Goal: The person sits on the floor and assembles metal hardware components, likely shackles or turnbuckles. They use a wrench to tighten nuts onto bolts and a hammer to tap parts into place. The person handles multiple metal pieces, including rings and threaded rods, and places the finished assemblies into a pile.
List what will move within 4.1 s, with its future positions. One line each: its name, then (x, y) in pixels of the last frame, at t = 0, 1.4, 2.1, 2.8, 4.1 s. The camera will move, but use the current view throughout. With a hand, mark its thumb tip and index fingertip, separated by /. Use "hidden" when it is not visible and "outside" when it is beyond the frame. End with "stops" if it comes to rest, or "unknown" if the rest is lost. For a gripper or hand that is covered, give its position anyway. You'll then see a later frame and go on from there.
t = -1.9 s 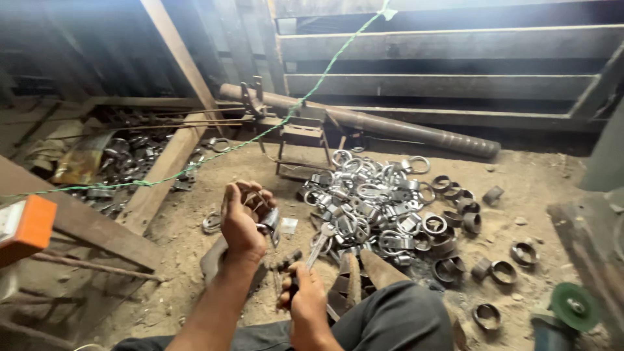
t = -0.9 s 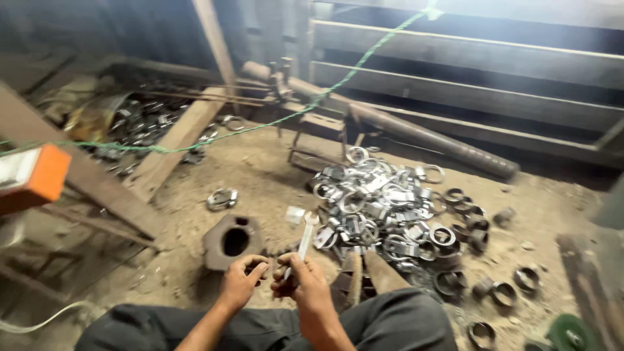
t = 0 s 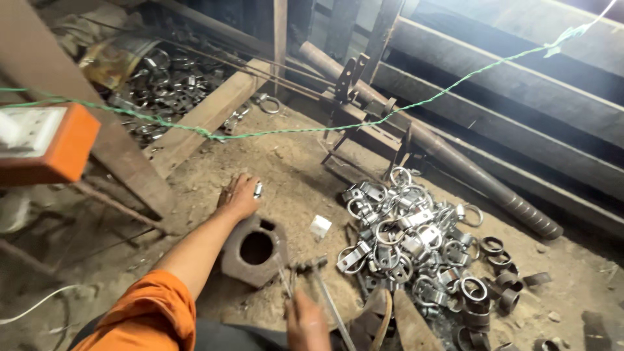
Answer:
open-ended wrench: (287, 285) (286, 275) (340, 276) (318, 296) (315, 335)
U-shaped steel shackle bow: (250, 189) (210, 214) (302, 305) (287, 309) (260, 282)
folded steel plate with hole: (258, 190) (222, 215) (304, 299) (292, 321) (260, 330)
left hand: (257, 198)/(257, 182) (234, 215)/(211, 196) (293, 319)/(287, 292) (282, 309)/(287, 298) (244, 276)/(270, 284)
right hand: (288, 304)/(288, 299) (284, 293)/(277, 292) (327, 293)/(318, 289) (308, 310)/(305, 304) (310, 350)/(304, 343)

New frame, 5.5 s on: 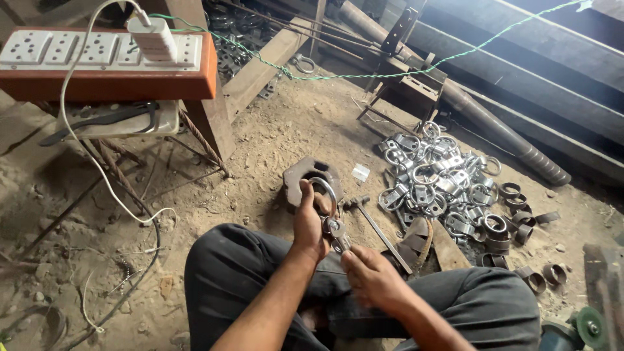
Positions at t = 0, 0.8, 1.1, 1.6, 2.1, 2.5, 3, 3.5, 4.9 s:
open-ended wrench: (342, 246) (333, 247) (333, 241) (335, 237) (359, 244) (366, 224) (337, 233) (346, 245) (367, 229)
U-shaped steel shackle bow: (323, 195) (318, 194) (312, 197) (317, 193) (340, 203) (322, 190) (316, 194) (327, 197) (349, 215)
folded steel plate with hole: (335, 236) (328, 234) (326, 232) (328, 229) (337, 248) (329, 235) (331, 225) (336, 224) (343, 244)
left hand: (301, 183)/(318, 207) (294, 184)/(312, 210) (285, 190)/(307, 211) (290, 187)/(312, 212) (320, 185)/(324, 215) (301, 181)/(312, 207) (291, 189)/(310, 211) (302, 191)/(318, 212) (333, 209)/(340, 227)
right hand: (345, 254)/(352, 270) (337, 256)/(331, 272) (336, 249)/(329, 269) (341, 248)/(337, 266) (361, 251)/(374, 263) (367, 233)/(364, 249) (342, 240)/(338, 255) (355, 243)/(352, 255) (354, 243)/(352, 245)

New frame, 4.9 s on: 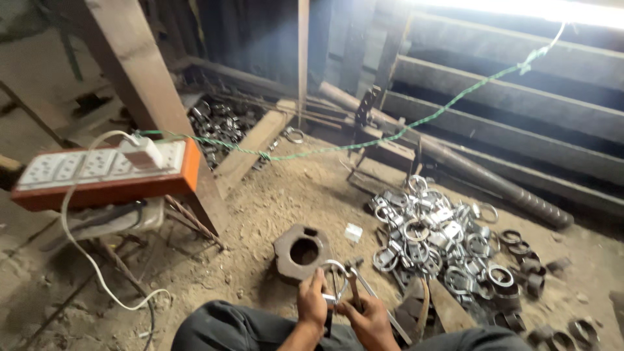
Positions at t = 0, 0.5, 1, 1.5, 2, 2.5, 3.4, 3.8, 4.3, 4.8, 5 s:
open-ended wrench: (354, 289) (344, 280) (335, 282) (329, 291) (361, 277) (355, 287) (351, 286) (358, 286) stops
U-shaped steel shackle bow: (333, 275) (328, 259) (310, 251) (308, 248) (321, 260) stops
folded steel plate with hole: (329, 307) (324, 294) (315, 287) (311, 283) (316, 302) (323, 295) stops
left hand: (317, 270)/(324, 288) (311, 255)/(316, 274) (292, 249)/(301, 269) (284, 251)/(301, 269) (303, 251)/(305, 274) (308, 254)/(314, 278) stops
right hand: (341, 305)/(340, 307) (338, 291)/(333, 302) (338, 286)/(333, 297) (332, 303)/(324, 309) (355, 283)/(356, 284) (335, 297)/(334, 294) (337, 293)/(334, 294) (337, 295)/(336, 294) (335, 294)/(334, 290) (335, 297)/(338, 291) (339, 295)/(341, 288)

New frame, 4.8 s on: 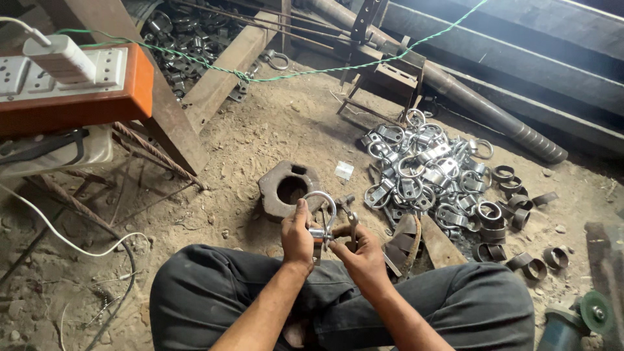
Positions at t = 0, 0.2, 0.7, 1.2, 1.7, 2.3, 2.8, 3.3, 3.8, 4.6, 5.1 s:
open-ended wrench: (353, 233) (355, 231) (365, 243) (357, 271) (342, 243) (336, 253) (362, 275) (365, 265) (333, 252) (372, 240) (368, 231)
U-shaped steel shackle bow: (320, 208) (319, 207) (307, 203) (311, 202) (308, 204) (304, 204) (308, 204) (308, 200) (312, 203) (351, 207) (351, 208)
folded steel plate with hole: (317, 242) (316, 242) (317, 250) (319, 255) (314, 257) (315, 256) (316, 258) (314, 251) (317, 256) (356, 243) (353, 253)
steel bolt: (320, 234) (319, 233) (311, 228) (314, 229) (310, 233) (309, 232) (312, 234) (310, 230) (313, 230) (349, 231) (341, 234)
left hand: (299, 200)/(304, 224) (297, 200)/(305, 223) (287, 203)/(307, 208) (294, 201)/(307, 213) (292, 200)/(305, 214) (290, 199)/(306, 211) (292, 199)/(306, 213) (291, 201)/(307, 214) (295, 196)/(307, 214) (347, 226)/(349, 219) (336, 223)/(337, 217)
right hand: (331, 244)/(333, 237) (335, 241)/(336, 234) (365, 220)/(357, 213) (370, 255)/(364, 247) (362, 262)/(358, 265) (364, 271)/(361, 263) (367, 269)/(366, 263) (374, 268)/(369, 263) (356, 267)/(352, 260) (350, 243)/(348, 242) (355, 232)/(349, 238)

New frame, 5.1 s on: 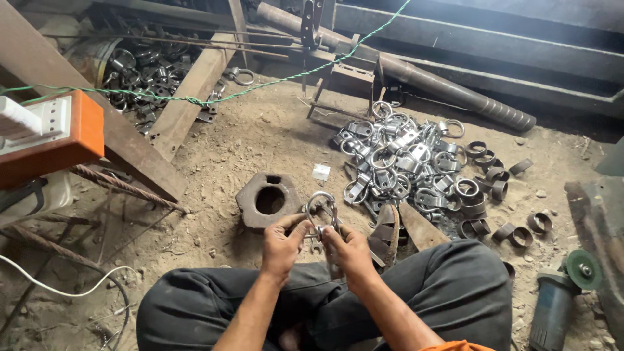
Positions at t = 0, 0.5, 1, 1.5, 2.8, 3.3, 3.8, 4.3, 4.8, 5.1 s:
open-ended wrench: (336, 226) (339, 221) (336, 231) (346, 218) (329, 229) (310, 249) stops
U-shaped steel shackle bow: (321, 206) (319, 210) (260, 200) (278, 198) (294, 226) (295, 227) (290, 231) (287, 220) (277, 200) (272, 197)
folded steel plate with hole: (331, 250) (332, 246) (330, 249) (327, 236) (322, 235) (319, 229) stops
metal-handled hammer: (315, 226) (315, 226) (315, 226) (315, 226) (315, 226) (333, 230) (332, 223) (358, 205) (331, 204) (313, 204)
steel bolt: (313, 233) (306, 233) (285, 248) stops
left hand: (308, 223)/(309, 217) (302, 227)/(308, 225) (248, 204)/(254, 201) (265, 205)/(270, 200) (273, 205)/(291, 208) (271, 207)/(285, 219) (263, 212)/(284, 220) (280, 212)/(287, 213) (270, 203)/(268, 207) (267, 200)/(264, 197)
right hand: (328, 229)/(324, 236) (328, 229)/(322, 233) (315, 241)/(317, 237) (327, 226)/(329, 222) (336, 220)/(327, 220) (345, 239)/(355, 226) (351, 230)/(354, 227) (371, 227)/(362, 232) (347, 230)/(342, 241) (335, 232)/(332, 247)

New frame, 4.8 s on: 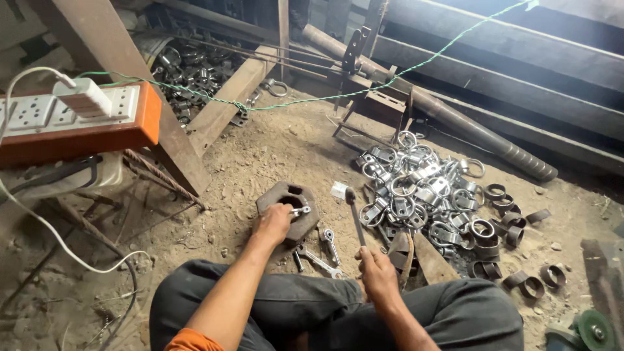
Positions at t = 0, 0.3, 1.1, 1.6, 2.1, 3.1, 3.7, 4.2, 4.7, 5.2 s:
U-shaped steel shackle bow: (297, 211) (293, 206) (290, 204) (290, 205) (291, 207) (298, 196) (288, 200) (294, 207) (292, 200) (297, 194)
metal-handled hammer: (357, 221) (342, 222) (315, 224) (374, 179) (313, 214) (354, 214) (353, 214) (477, 177) (379, 189) (352, 221)
left hand: (290, 212)/(288, 216) (288, 208)/(286, 205) (283, 205)/(282, 202) (284, 210)/(283, 204) (283, 212)/(281, 208) (290, 194)/(291, 194) (285, 202)/(284, 199) (287, 212)/(287, 206) (286, 200)/(284, 198) (289, 190)/(293, 192)
right hand: (364, 250)/(357, 260) (351, 250)/(346, 264) (348, 225)/(336, 238) (382, 217)/(377, 227) (335, 231)/(331, 245) (350, 242)/(351, 248) (348, 240)/(351, 249) (430, 212)/(410, 222) (378, 227)/(379, 237) (364, 243)/(370, 242)

